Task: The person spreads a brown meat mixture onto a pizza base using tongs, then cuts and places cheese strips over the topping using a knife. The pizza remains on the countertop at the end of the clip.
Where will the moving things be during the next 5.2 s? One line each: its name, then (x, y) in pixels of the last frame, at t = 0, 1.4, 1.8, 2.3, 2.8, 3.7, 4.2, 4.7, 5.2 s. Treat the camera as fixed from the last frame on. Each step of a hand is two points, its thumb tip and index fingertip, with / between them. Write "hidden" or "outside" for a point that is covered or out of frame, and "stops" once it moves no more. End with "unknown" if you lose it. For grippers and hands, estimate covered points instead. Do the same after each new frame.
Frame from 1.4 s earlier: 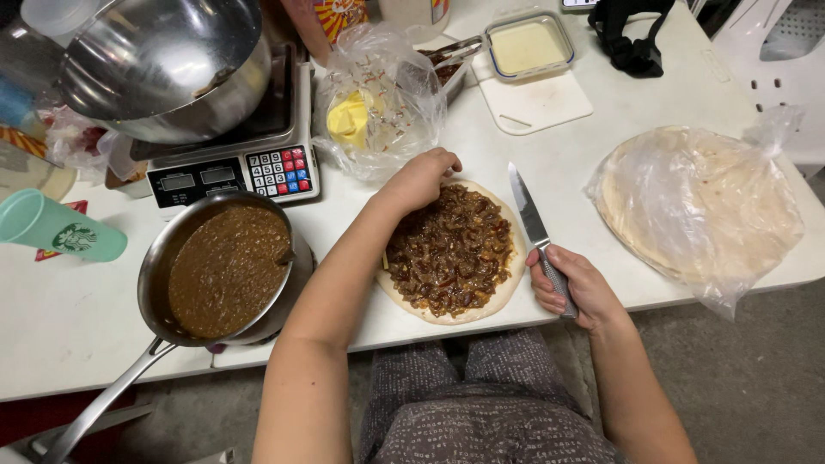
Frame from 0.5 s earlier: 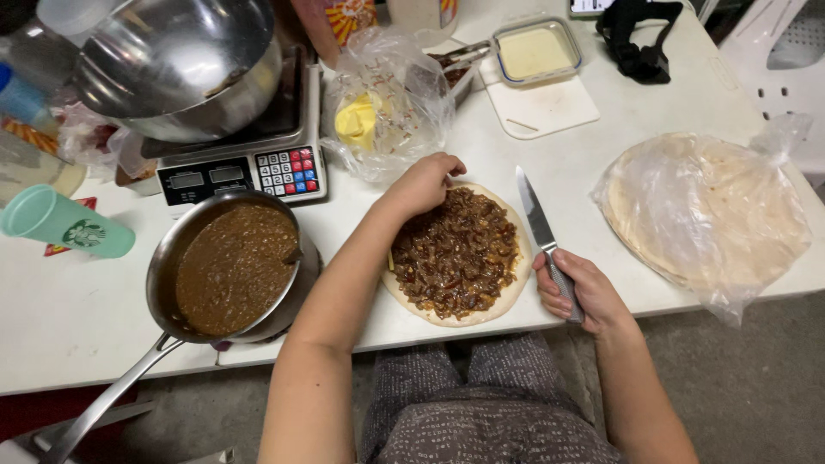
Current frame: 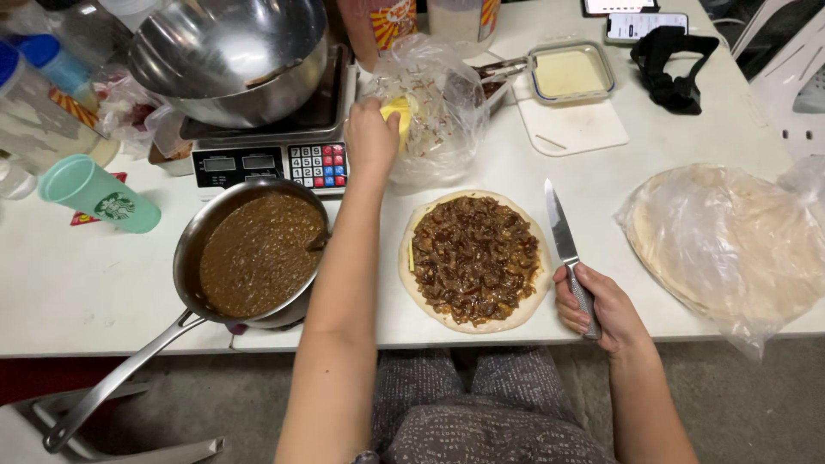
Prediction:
steel kitchen knife: (570, 259) (523, 269) (523, 269) (529, 266) (556, 271) (526, 289) (541, 282) (515, 274) (515, 272)
yellow cheese wedge: (391, 113) (482, 214) (482, 211) (485, 211) (419, 146) hidden hidden hidden hidden
thin cheese strip: hidden hidden hidden hidden (529, 220) (503, 222) (488, 223) stops
left hand: (393, 115)/(380, 100) (482, 219)/(483, 202) (484, 216)/(485, 202) (487, 216)/(492, 203) (431, 154)/(416, 130) (486, 226)/(504, 214) (479, 219)/(495, 212) stops
right hand: (580, 267)/(560, 281) (524, 284)/(532, 285) (522, 283)/(532, 282) (528, 280)/(544, 284) (555, 288)/(566, 291) (539, 299)/(519, 314) (540, 294)/(530, 307) (512, 286)/(521, 277) (513, 284)/(525, 281)

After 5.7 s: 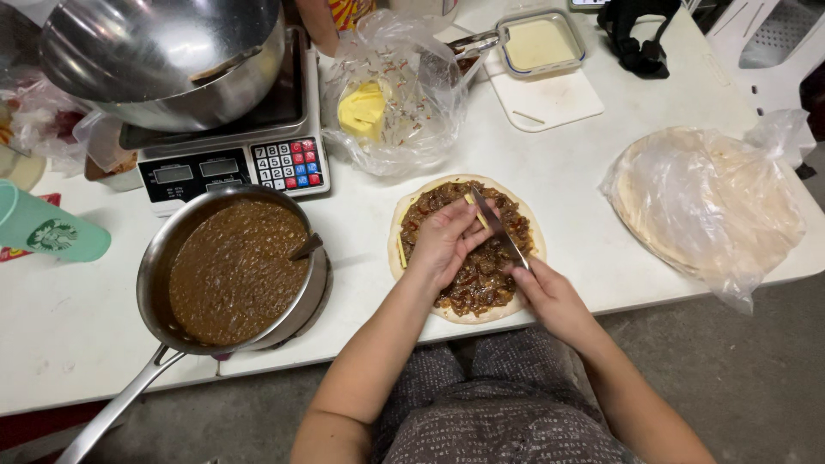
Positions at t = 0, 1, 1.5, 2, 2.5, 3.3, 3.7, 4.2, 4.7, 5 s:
steel kitchen knife: (520, 258) (576, 242) (578, 241) (577, 241) (523, 257) (514, 254) (537, 251) (549, 247) stops
thin cheese strip: (476, 209) (486, 176) (491, 192) stops
thin cheese strip: hidden hidden hidden (518, 162) (503, 205) (496, 210) (482, 231) (441, 301) (439, 311) (436, 308)
left hand: (472, 208)/(483, 200) (481, 185)/(483, 175) (473, 192)/(486, 191) (481, 175)/(488, 161) (477, 204)/(481, 183) (480, 206)/(485, 186) (467, 214)/(473, 197) (430, 285)/(436, 275) (433, 293)/(441, 282) (419, 261)/(434, 248)
right hand: (516, 270)/(507, 275) (580, 257)/(558, 266) (581, 251)/(558, 262) (580, 252)/(558, 264) (523, 271)/(520, 271) (512, 270)/(525, 267) (528, 260)/(533, 259) (543, 256)/(547, 271) (542, 256)/(547, 269) (545, 255)/(540, 261)

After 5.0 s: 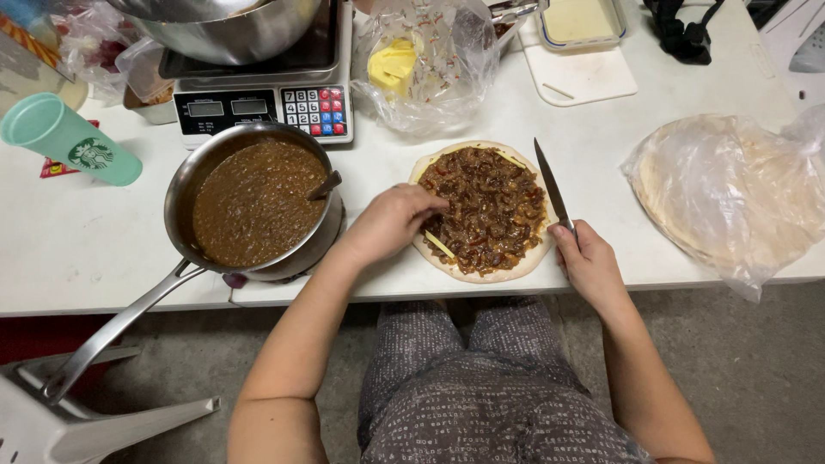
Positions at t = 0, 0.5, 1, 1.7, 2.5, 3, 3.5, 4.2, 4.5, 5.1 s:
steel kitchen knife: (565, 220) (565, 220) (531, 244) (531, 248) (564, 237) (579, 230) (577, 229) (578, 228) (580, 229) (538, 219)
yellow cheese wedge: hidden hidden hidden hidden hidden hidden hidden hidden (396, 57) (491, 151)
thin cheese strip: hidden hidden hidden (497, 213) (487, 215) (496, 261) (491, 264) stops
left hand: (432, 219)/(447, 208) (434, 241)/(457, 224) (487, 191)/(500, 176) (486, 193)/(492, 188) (482, 208)/(487, 203) (492, 262)/(489, 258) (490, 266)/(489, 259) (388, 60)/(372, 64) (397, 64)/(383, 56) (489, 154)/(490, 142)
right hand: (557, 229)/(551, 237) (560, 230)/(550, 236) (545, 253)/(518, 269) (545, 257)/(524, 274) (570, 246)/(551, 261) (580, 235)/(562, 249) (581, 236)/(561, 250) (582, 236)/(561, 249) (583, 237)/(561, 249) (534, 232)/(540, 233)

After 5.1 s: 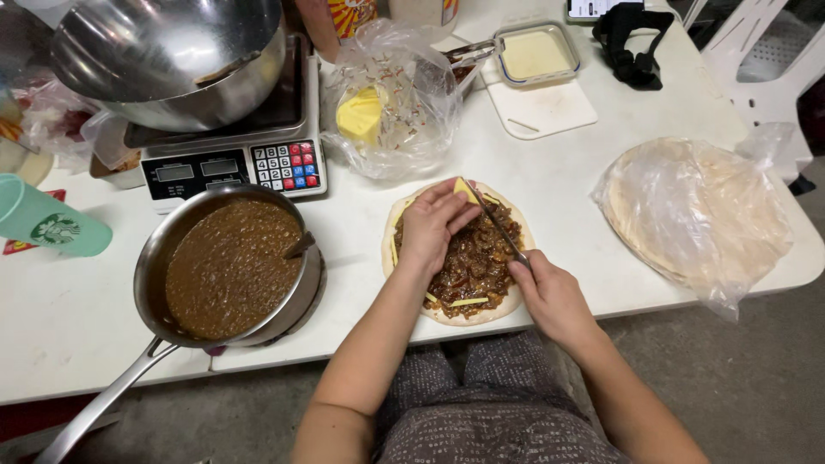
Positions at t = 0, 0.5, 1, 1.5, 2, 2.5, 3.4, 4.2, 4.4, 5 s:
steel kitchen knife: (517, 253) (515, 249) (542, 249) (538, 265) (515, 279) (525, 265) (512, 258) (535, 287) (563, 279) (572, 278)
yellow cheese wedge: (464, 189) (471, 191) (409, 136) (367, 108) hidden hidden hidden hidden hidden hidden
thin cheese strip: hidden hidden (507, 194) (501, 208) (484, 207) (465, 206) (470, 207) (487, 224) (504, 240) (511, 277)
left hand: (462, 193)/(462, 180) (468, 197)/(469, 187) (415, 151)/(406, 132) (377, 125)/(367, 103) (465, 218)/(481, 201) (458, 206)/(469, 193) (465, 210)/(474, 196) (488, 224)/(492, 218) (508, 253)/(508, 244) (510, 286)/(507, 277)
right hand: (514, 266)/(520, 265) (511, 261)/(526, 264) (538, 263)/(546, 260) (536, 281)/(537, 288) (527, 286)/(505, 303) (523, 280)/(513, 284) (509, 269)/(522, 262) (548, 296)/(526, 313) (572, 289)/(546, 301) (579, 286)/(552, 299)

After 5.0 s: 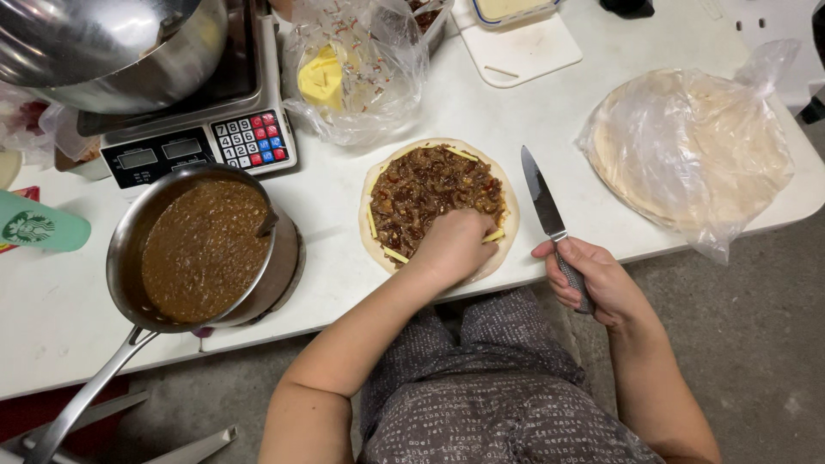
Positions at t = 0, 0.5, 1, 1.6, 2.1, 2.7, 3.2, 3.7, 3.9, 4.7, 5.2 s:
steel kitchen knife: (557, 232) (555, 239) (528, 234) (527, 230) (549, 223) (570, 227) (558, 233) (543, 222) (543, 221) (578, 209) (578, 209)
thin cheese strip: hidden (497, 209) (484, 171) (484, 172) (488, 175) (499, 204) (498, 212) stops
left hand: (494, 245)/(491, 237) (500, 224)/(495, 212) (481, 176)/(488, 160) (483, 176)/(489, 160) (487, 175)/(492, 165) (504, 210)/(498, 204) (500, 180)/(500, 161) (494, 151)/(509, 142) (491, 149)/(505, 143) (481, 181)/(489, 177) (474, 166)/(482, 164)
right hand: (564, 240)/(538, 255) (555, 250)/(535, 258) (526, 251)/(527, 243) (521, 243)/(529, 235) (544, 235)/(554, 221) (560, 238)/(567, 232) (551, 245)/(538, 243) (556, 235)/(521, 249) (557, 233)/(524, 247) (580, 217)/(554, 227) (581, 220)/(556, 228)

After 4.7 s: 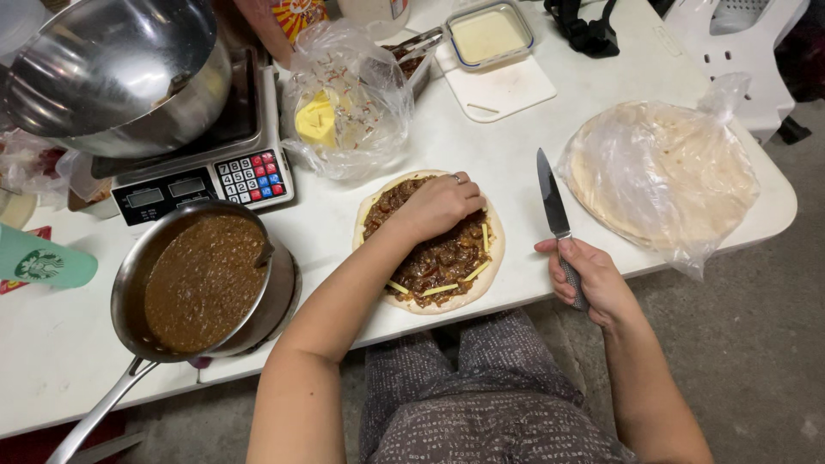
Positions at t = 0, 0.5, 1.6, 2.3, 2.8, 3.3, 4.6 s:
steel kitchen knife: (562, 232) (562, 232) (564, 229) (475, 233) (476, 229) (486, 244) (474, 234)
yellow cheese wedge: hidden hidden (323, 104) (427, 183) stops
left hand: (469, 209)/(477, 204) (461, 195)/(468, 193) (318, 109)/(312, 103) (426, 189)/(430, 175) (429, 189)/(432, 174) (425, 190)/(438, 178) (426, 187)/(426, 177)
right hand: (564, 240)/(541, 250) (565, 243)/(543, 251) (565, 238)/(544, 246) (485, 256)/(476, 223) (485, 251)/(472, 218) (499, 255)/(486, 232) (483, 253)/(474, 220)

